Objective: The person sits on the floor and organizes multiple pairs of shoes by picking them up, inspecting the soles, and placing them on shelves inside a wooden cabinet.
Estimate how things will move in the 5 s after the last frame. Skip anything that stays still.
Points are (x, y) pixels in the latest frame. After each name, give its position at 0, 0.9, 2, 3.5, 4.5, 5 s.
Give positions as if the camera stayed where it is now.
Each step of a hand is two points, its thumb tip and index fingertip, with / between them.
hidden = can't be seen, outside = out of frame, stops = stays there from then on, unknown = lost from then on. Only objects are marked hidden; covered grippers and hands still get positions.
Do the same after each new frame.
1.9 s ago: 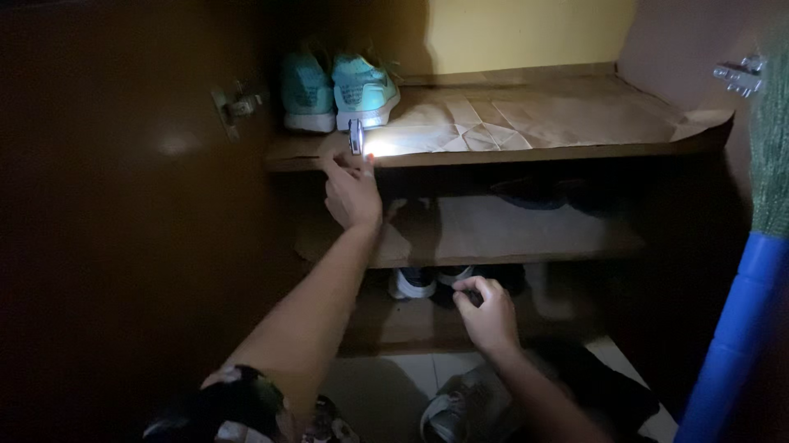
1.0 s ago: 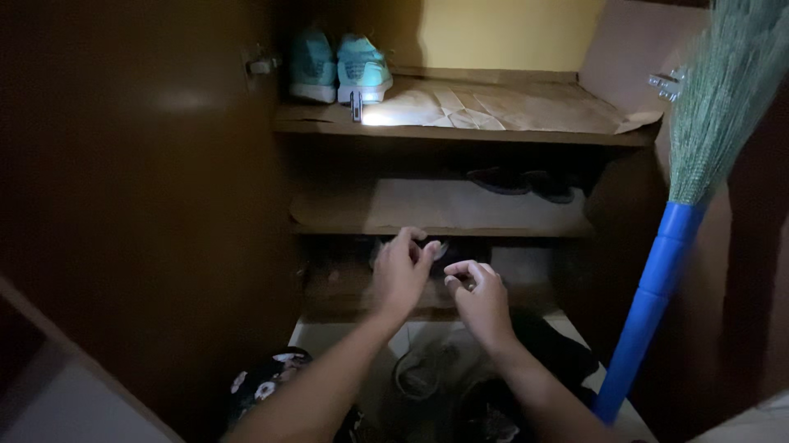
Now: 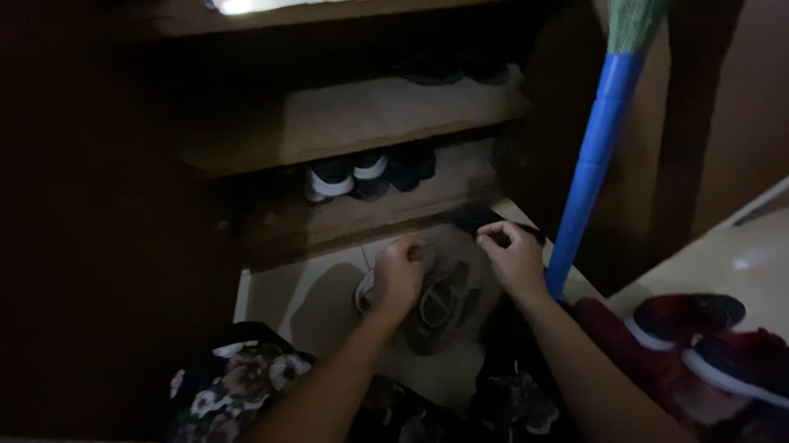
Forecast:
navy Nautica sneaker with red lining: (684, 319) (684, 319) (696, 317) (680, 289) (427, 262) (414, 269)
navy Nautica sneaker with red lining: (743, 367) (743, 367) outside (774, 338) (496, 241) (461, 266)
left hand: (412, 257)/(417, 244) (648, 270)/(653, 266) (666, 356)/(664, 350) (658, 282)/(654, 270) (426, 266)/(425, 250) (414, 318)/(409, 314)
right hand: (480, 237)/(482, 234) (636, 379)/(637, 378) (685, 342)/(687, 330) outside (479, 255)/(475, 248) (443, 284)/(450, 285)

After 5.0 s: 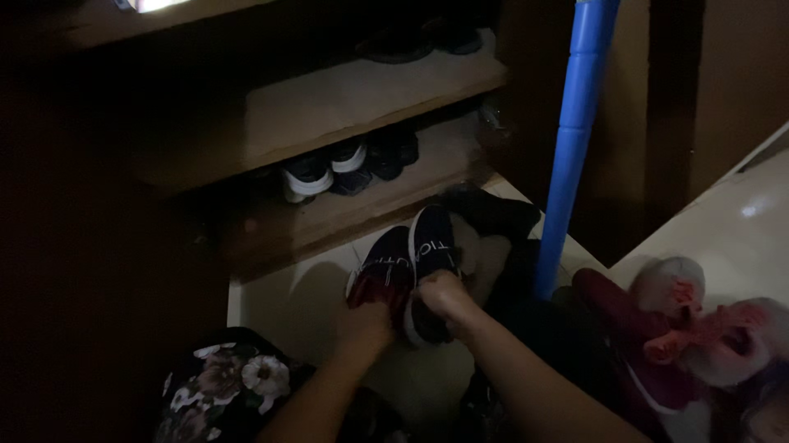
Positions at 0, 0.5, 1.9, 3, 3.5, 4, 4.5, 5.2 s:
navy Nautica sneaker with red lining: (381, 273) (375, 279) (359, 217) (360, 221) (384, 227) (396, 238) (421, 230) (386, 257)
navy Nautica sneaker with red lining: (432, 268) (438, 266) (479, 200) (449, 215) (448, 212) (459, 259) (466, 274) (441, 261)
left hand: (383, 330)/(378, 326) (390, 301)/(387, 308) (363, 222)/(346, 232) (322, 213)/(360, 204) (352, 218)/(373, 228) (366, 269)/(340, 233) (446, 300)/(410, 255) (429, 320)/(429, 316)
right hand: (412, 291)/(423, 289) (425, 273)/(447, 283) (487, 196)/(483, 208) (479, 192)/(452, 205) (463, 194)/(442, 212) (459, 226)/(468, 233) (453, 235)/(453, 239) (432, 244)/(430, 254)

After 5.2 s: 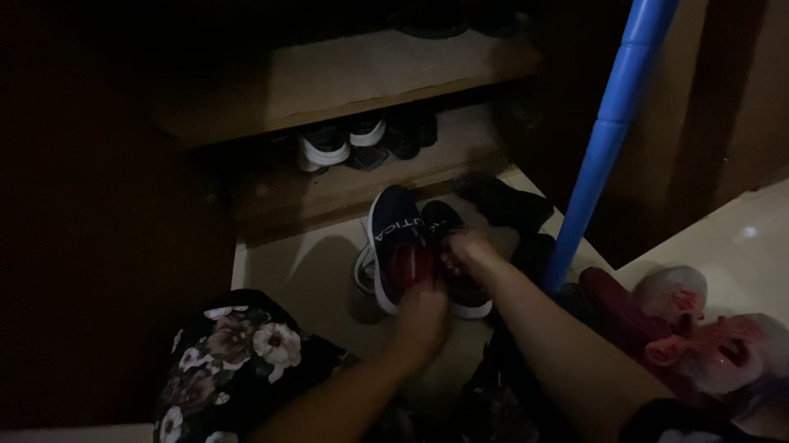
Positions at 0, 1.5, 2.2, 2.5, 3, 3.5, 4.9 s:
navy Nautica sneaker with red lining: (401, 246) (511, 191) (478, 199) (498, 215) (496, 174) (388, 277) (399, 286)
navy Nautica sneaker with red lining: (455, 256) (533, 133) (520, 164) (540, 163) (579, 127) (442, 223) (450, 248)
left hand: (438, 313)/(439, 310) (361, 242)/(374, 251) (317, 165)/(386, 182) (300, 199)/(349, 214) (336, 164)/(383, 197) (403, 235)/(401, 239) (402, 325)/(379, 298)
right hand: (448, 238)/(444, 248) (503, 171)/(480, 170) (472, 188)/(458, 187) (506, 208)/(483, 203) (499, 157)/(476, 159) (458, 219)/(441, 223) (433, 276)/(465, 247)

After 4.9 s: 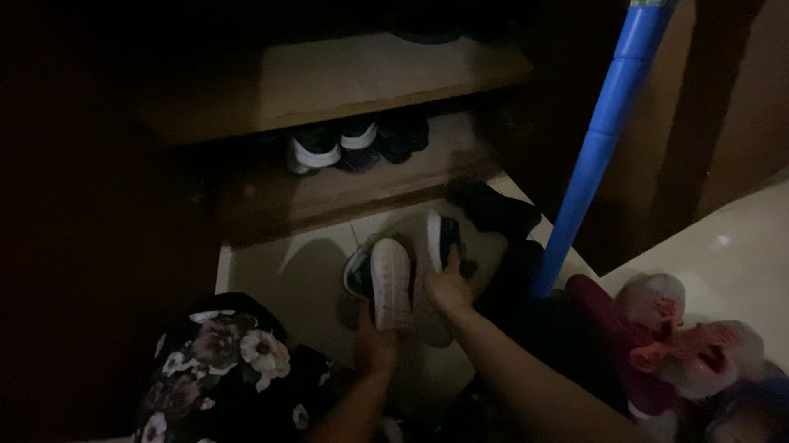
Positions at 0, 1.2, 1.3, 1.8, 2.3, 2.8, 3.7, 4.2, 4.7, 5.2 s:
navy Nautica sneaker with red lining: (390, 285) (345, 249) (338, 243) (350, 247) (347, 258) (364, 291) (364, 241) (360, 212) (374, 224) (367, 226)
navy Nautica sneaker with red lining: (444, 246) (460, 207) (474, 207) (425, 238) (421, 255) (431, 279) (434, 236) (469, 227) (459, 233) (432, 227)
left hand: (393, 327)/(368, 298) (292, 225)/(317, 258) (285, 224)/(312, 251) (296, 223)/(311, 233) (310, 224)/(313, 242) (342, 265)/(339, 283) (352, 250)/(337, 216) (329, 175)/(306, 178) (386, 214)/(320, 200) (394, 265)/(344, 221)
right hand: (426, 276)/(459, 245) (490, 200)/(492, 186) (493, 208)/(497, 195) (466, 230)/(477, 213) (447, 238)/(463, 228) (445, 255)/(453, 247) (459, 238)/(447, 203) (491, 170)/(498, 187) (461, 194)/(483, 175) (425, 262)/(434, 187)

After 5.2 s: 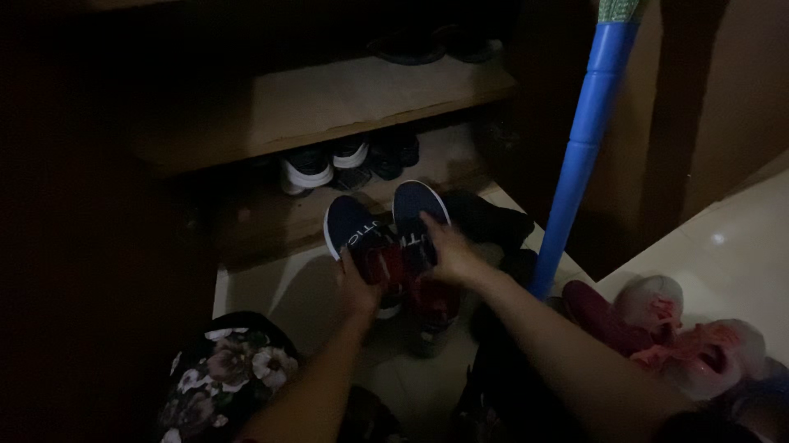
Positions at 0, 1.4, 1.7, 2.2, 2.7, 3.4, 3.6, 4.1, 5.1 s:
navy Nautica sneaker with red lining: (364, 246) (364, 265) (357, 232) (362, 188) (355, 177) outside outside outside outside
navy Nautica sneaker with red lining: (423, 246) (428, 268) (429, 244) (440, 194) (437, 186) (453, 54) (467, 19) outside outside
left hand: (390, 282)/(343, 243) (373, 306)/(352, 281) (373, 264)/(359, 247) (400, 225)/(363, 206) (394, 218)/(358, 194) (319, 112)/(262, 45) (320, 81)/(254, 5) outside outside
right hand: (418, 279)/(424, 209) (420, 298)/(433, 275) (423, 287)/(435, 257) (431, 239)/(462, 193) (427, 230)/(467, 182) (458, 131)/(490, 92) (467, 101)/(502, 64) outside outside

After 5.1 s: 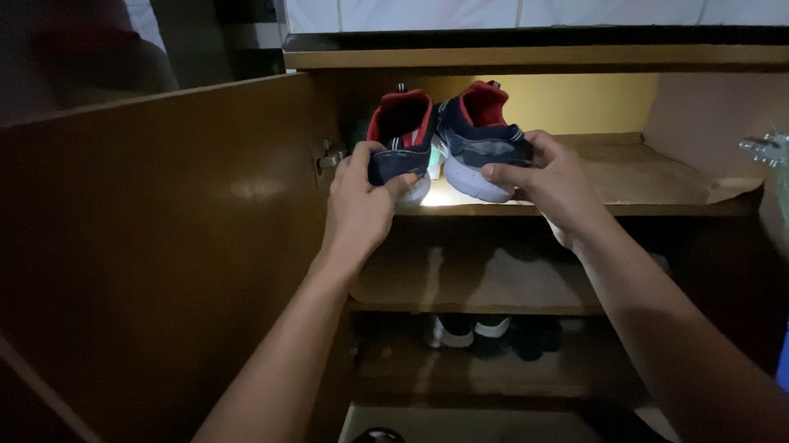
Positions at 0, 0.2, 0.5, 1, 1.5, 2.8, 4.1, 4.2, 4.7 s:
navy Nautica sneaker with red lining: (399, 141) (387, 126) (377, 125) (374, 106) (374, 96) (379, 113) (379, 113) (379, 113) hidden
navy Nautica sneaker with red lining: (478, 139) (459, 128) (439, 126) (429, 106) (417, 94) (421, 112) (421, 112) (421, 112) hidden
left hand: (412, 178)/(385, 151) (396, 161)/(371, 131) (384, 148)/(359, 124) (381, 105)/(338, 85) (375, 92)/(358, 97) (394, 164)/(372, 119) (515, 357)/(498, 363) (527, 372)/(515, 375) (578, 434)/(576, 435)
right hand: (487, 172)/(500, 146) (463, 164)/(479, 139) (444, 155)/(456, 130) (427, 108)/(446, 94) (424, 95)/(434, 95) (414, 130)/(426, 121) (554, 368)/(550, 363) (562, 375)/(560, 370) outside

